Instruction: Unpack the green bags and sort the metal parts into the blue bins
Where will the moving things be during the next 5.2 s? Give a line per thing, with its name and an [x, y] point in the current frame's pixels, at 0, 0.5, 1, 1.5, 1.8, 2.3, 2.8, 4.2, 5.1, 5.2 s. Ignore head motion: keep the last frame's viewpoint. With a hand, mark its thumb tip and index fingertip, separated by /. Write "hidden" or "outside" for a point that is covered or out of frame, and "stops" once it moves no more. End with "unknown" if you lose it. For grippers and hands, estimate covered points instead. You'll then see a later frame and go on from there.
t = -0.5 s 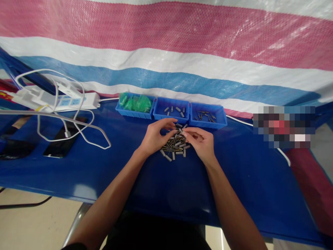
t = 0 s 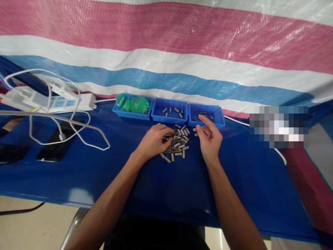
thin metal pin: hidden hidden hidden [171, 128] [174, 130] [179, 135] hidden hidden hidden hidden
thin metal pin: hidden hidden hidden hidden hidden hidden hidden [178, 129] [189, 126] [196, 119]
left hand: [170, 138]/[175, 134] [167, 133]/[172, 131] [168, 134]/[174, 129] [169, 130]/[174, 126] [172, 131]/[174, 124] [173, 131]/[174, 127] [174, 136]/[178, 133] [178, 128]/[175, 131] [172, 131]/[176, 128] [171, 133]/[175, 130]
right hand: [197, 126]/[200, 116] [194, 127]/[195, 120] [191, 129]/[191, 122] [189, 130]/[188, 126] [182, 135]/[182, 128] [180, 137]/[180, 133] [201, 124]/[203, 116] [183, 136]/[183, 129] [191, 129]/[192, 125] [196, 126]/[198, 120]

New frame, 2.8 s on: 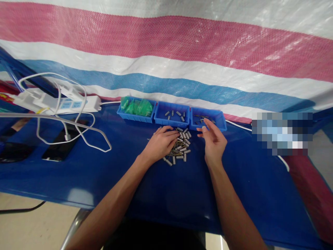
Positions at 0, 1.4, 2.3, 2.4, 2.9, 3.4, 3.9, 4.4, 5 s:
thin metal pin: hidden [180, 133] [191, 130] [198, 123] hidden hidden hidden hidden hidden
thin metal pin: hidden hidden hidden hidden hidden hidden hidden [172, 127] [181, 134]
left hand: [177, 139]/[181, 136] [181, 132]/[177, 135] [175, 134]/[178, 131] [174, 136]/[178, 133] [174, 137]/[175, 136] [172, 137]/[177, 134] [171, 137]/[175, 136] [172, 129]/[174, 126] [181, 133]/[175, 131]
right hand: [204, 128]/[206, 120] [186, 139]/[186, 132] [194, 132]/[194, 129] [199, 130]/[201, 124] [196, 132]/[197, 125] [195, 131]/[195, 127] [195, 132]/[194, 128] [194, 133]/[193, 128] [183, 139]/[184, 135]

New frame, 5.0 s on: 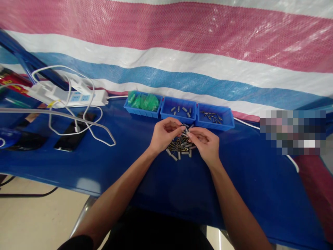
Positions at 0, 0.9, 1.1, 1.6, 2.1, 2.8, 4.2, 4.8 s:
thin metal pin: [186, 129] [188, 130] [194, 130] hidden hidden hidden hidden hidden
left hand: [187, 128]/[181, 127] [188, 130]/[185, 128] [179, 131]/[180, 131] [170, 134]/[176, 136] [184, 127]/[189, 128] [191, 124]/[180, 130] [174, 131]/[179, 133] [176, 129]/[182, 130]
right hand: [188, 135]/[189, 131] [190, 133]/[190, 130] [196, 132]/[192, 131] [205, 128]/[210, 115] [199, 129]/[198, 124] [190, 135]/[193, 129] [205, 127]/[211, 118] [198, 129]/[199, 125]

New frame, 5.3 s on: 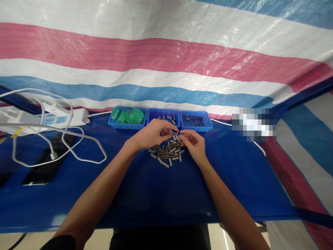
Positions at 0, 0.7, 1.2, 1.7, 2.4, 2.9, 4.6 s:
left hand: [171, 136]/[178, 132] [173, 139]/[178, 132] [167, 138]/[171, 137] [165, 140]/[169, 136] [163, 139]/[168, 135] [166, 139]/[171, 136] [161, 136]/[164, 135]
right hand: [181, 137]/[180, 133] [176, 140]/[176, 138] [190, 130]/[192, 122] [186, 134]/[185, 129] [187, 140]/[186, 134] [186, 142]/[184, 136] [185, 134]/[190, 123]

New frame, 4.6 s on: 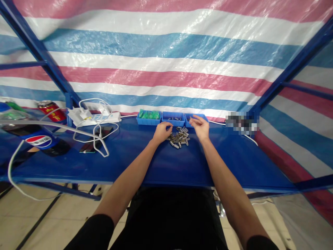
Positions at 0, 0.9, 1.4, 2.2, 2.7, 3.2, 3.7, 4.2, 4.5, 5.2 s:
left hand: [171, 128]/[173, 127] [167, 128]/[169, 128] [168, 129]/[170, 129] [161, 132]/[165, 130] [160, 133]/[162, 133] [168, 128]/[166, 126] [173, 130]/[169, 127] [170, 129]/[172, 128] [168, 131]/[166, 133] [172, 125]/[170, 123]

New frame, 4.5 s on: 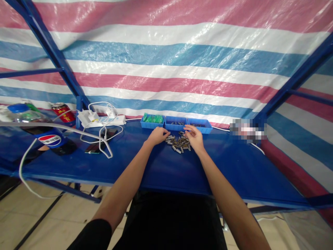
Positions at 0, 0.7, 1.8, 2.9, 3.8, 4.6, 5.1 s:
thin metal pin: hidden hidden hidden hidden [176, 133] [190, 126] hidden
left hand: [171, 135]/[169, 138] [175, 130]/[173, 128] [179, 137]/[178, 134] [165, 139]/[166, 137] [176, 134]/[175, 128] [163, 140]/[166, 137] [155, 137]/[161, 135]
right hand: [185, 131]/[185, 126] [184, 133]/[183, 130] [180, 135]/[179, 133] [187, 130]/[187, 128] [177, 135]/[177, 132] [190, 127]/[191, 124] [187, 130]/[187, 128]

